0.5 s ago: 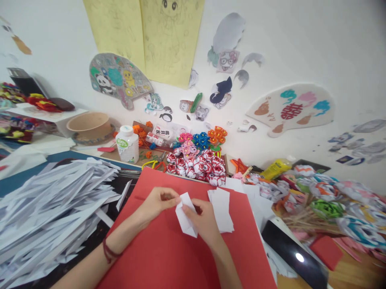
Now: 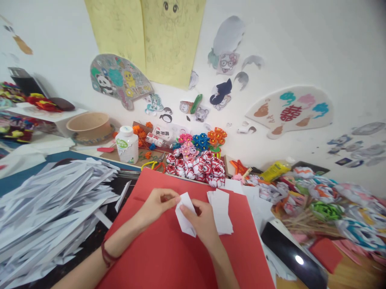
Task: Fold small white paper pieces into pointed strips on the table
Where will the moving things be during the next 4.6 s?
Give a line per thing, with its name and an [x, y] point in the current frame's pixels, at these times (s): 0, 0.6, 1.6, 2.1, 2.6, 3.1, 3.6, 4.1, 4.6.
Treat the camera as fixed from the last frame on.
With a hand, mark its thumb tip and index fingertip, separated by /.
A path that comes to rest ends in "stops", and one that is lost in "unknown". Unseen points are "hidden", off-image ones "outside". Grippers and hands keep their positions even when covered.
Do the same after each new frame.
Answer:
small white paper piece: [186, 214] [185, 215] [186, 216] [185, 213] [186, 215] [186, 213] [188, 209] [200, 204] [189, 195]
left hand: [182, 198]/[182, 203] [181, 197]/[180, 201] [182, 200]/[180, 203] [181, 198]/[180, 201] [180, 197]/[180, 201] [181, 200]/[180, 204] [181, 201]/[178, 210] [183, 202]/[180, 211] [178, 193]/[177, 195]
right hand: [183, 206]/[182, 212] [184, 206]/[185, 215] [184, 204]/[184, 210] [185, 203]/[183, 211] [184, 205]/[184, 213] [186, 203]/[187, 212] [187, 202]/[188, 212] [199, 197]/[203, 209] [194, 197]/[199, 185]

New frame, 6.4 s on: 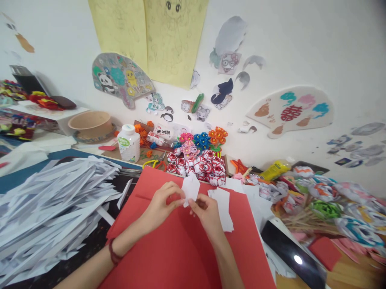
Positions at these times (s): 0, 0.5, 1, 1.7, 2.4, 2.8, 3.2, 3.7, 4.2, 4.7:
left hand: [185, 200]/[184, 200] [184, 196]/[181, 205] [183, 198]/[178, 210] [185, 203]/[186, 200] [184, 198]/[183, 201] [183, 199]/[183, 203] [183, 197]/[183, 192] [184, 197]/[181, 204] [185, 199]/[181, 206] [186, 205]/[182, 211]
right hand: [190, 199]/[190, 206] [189, 200]/[187, 199] [187, 201]/[183, 200] [187, 203]/[185, 204] stops

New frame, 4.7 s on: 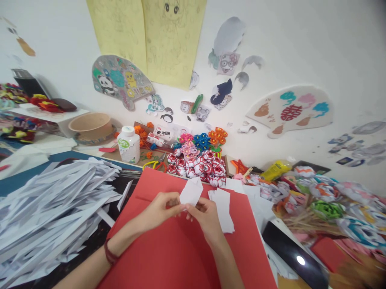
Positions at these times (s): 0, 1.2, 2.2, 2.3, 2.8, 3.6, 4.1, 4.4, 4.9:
small white paper piece: [191, 193] [186, 208] stops
left hand: [186, 206]/[182, 212] [178, 202]/[178, 203] [181, 204]/[186, 203] [182, 205]/[186, 204] [183, 208]/[185, 205] [183, 208]/[181, 209] [180, 207]/[182, 207] [173, 206]/[183, 201] [183, 201]/[181, 202]
right hand: [187, 204]/[185, 205] [192, 207]/[192, 207] [197, 204]/[190, 204] [198, 205]/[192, 209] [194, 206]/[192, 209] [196, 208]/[191, 212] [199, 212]/[192, 214] [199, 212]/[191, 208] [196, 207]/[192, 205]

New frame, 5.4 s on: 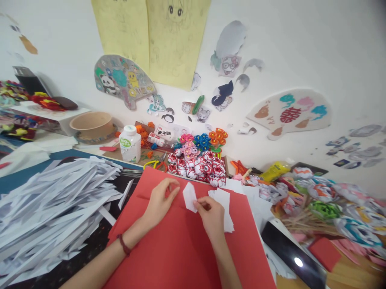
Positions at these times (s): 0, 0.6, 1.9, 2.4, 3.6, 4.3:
small white paper piece: [190, 197] [192, 196] [184, 210] stops
left hand: [179, 189]/[180, 187] [190, 203]/[189, 211] [179, 204]/[179, 202] [179, 200]/[184, 204] [180, 205]/[181, 207] [182, 209]/[181, 208]
right hand: [195, 201]/[196, 205] [192, 202]/[192, 209] [192, 210]/[192, 213] [195, 205]/[188, 206] [193, 208]/[189, 210] [193, 210]/[189, 213]

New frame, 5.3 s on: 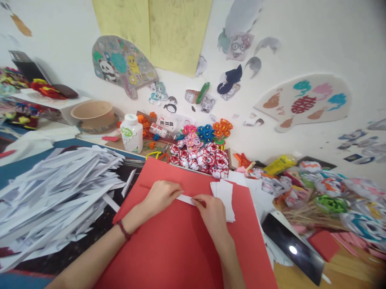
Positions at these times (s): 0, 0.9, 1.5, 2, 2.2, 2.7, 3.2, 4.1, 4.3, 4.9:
small white paper piece: [186, 199] [186, 201] [187, 203] [188, 201] [188, 202] [178, 214] [129, 200] hidden hidden hidden
left hand: [181, 191]/[179, 194] [185, 197]/[182, 198] [179, 202]/[177, 205] [184, 200]/[181, 202] [188, 200]/[183, 203] [173, 212]/[168, 220] [107, 212]/[109, 216] [164, 215]/[160, 220] [168, 214]/[163, 220] [187, 215]/[181, 220]
right hand: [196, 199]/[192, 199] [193, 200]/[192, 201] [197, 204]/[194, 209] [193, 199]/[192, 203] [191, 200]/[190, 202] [189, 206]/[185, 213] [197, 214]/[192, 212] [223, 215]/[232, 202] [228, 214]/[234, 203] [238, 212]/[243, 199]

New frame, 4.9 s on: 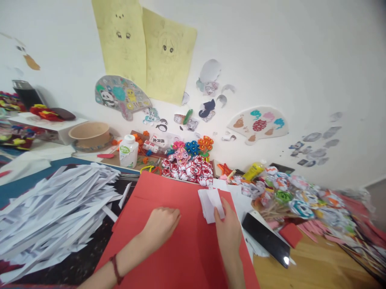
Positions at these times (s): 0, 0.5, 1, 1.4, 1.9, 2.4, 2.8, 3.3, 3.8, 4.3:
small white paper piece: [215, 202] [212, 204] [189, 191] [180, 193] [184, 190] [180, 195] [179, 196] [178, 196] [178, 196] [171, 207]
left hand: [179, 215]/[174, 221] [201, 215]/[200, 217] [185, 186]/[184, 195] [176, 188]/[175, 190] [179, 198]/[183, 192] [181, 188]/[181, 190] [183, 191]/[181, 192] [181, 190]/[181, 192] [181, 189]/[180, 191] [179, 187]/[179, 193]
right hand: [219, 208]/[223, 199] [217, 210]/[219, 203] [195, 195]/[200, 186] [181, 191]/[179, 197] [187, 190]/[183, 194] [184, 191]/[181, 193] [185, 191]/[184, 193] [185, 191]/[183, 193] [185, 191]/[182, 194] [180, 194]/[177, 199]

